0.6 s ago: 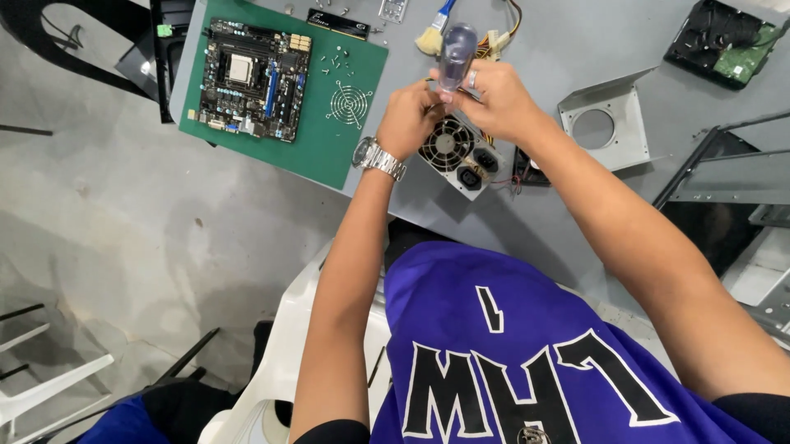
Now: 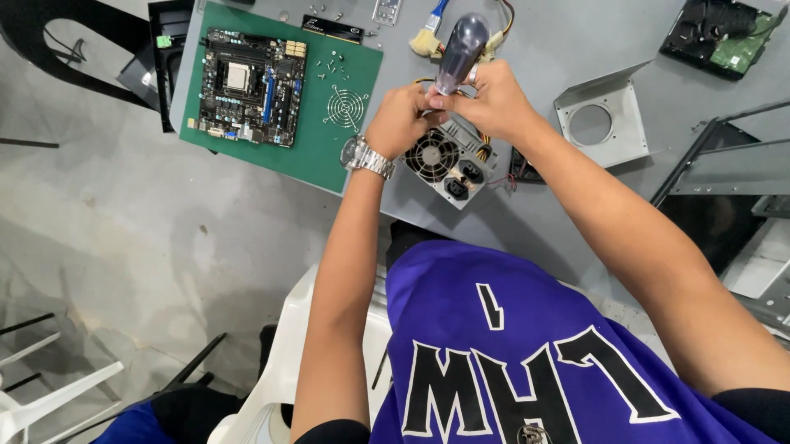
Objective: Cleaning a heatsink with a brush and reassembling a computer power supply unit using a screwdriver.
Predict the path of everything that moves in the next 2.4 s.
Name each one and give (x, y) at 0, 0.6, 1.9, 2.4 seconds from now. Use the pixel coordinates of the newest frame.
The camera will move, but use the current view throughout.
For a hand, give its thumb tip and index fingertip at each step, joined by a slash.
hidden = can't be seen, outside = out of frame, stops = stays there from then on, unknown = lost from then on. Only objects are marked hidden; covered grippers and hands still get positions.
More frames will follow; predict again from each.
screwdriver with translucent handle: (459, 58) (455, 80) (473, 50) (460, 52)
gray power supply unit with fan: (449, 158) (455, 151) (463, 148) (456, 140)
left hand: (445, 112)/(426, 120) (440, 109)/(431, 115) (459, 125)/(453, 111) (449, 119)/(441, 84)
right hand: (429, 99)/(432, 95) (428, 102)/(434, 102) (436, 70)/(450, 63) (432, 69)/(441, 63)

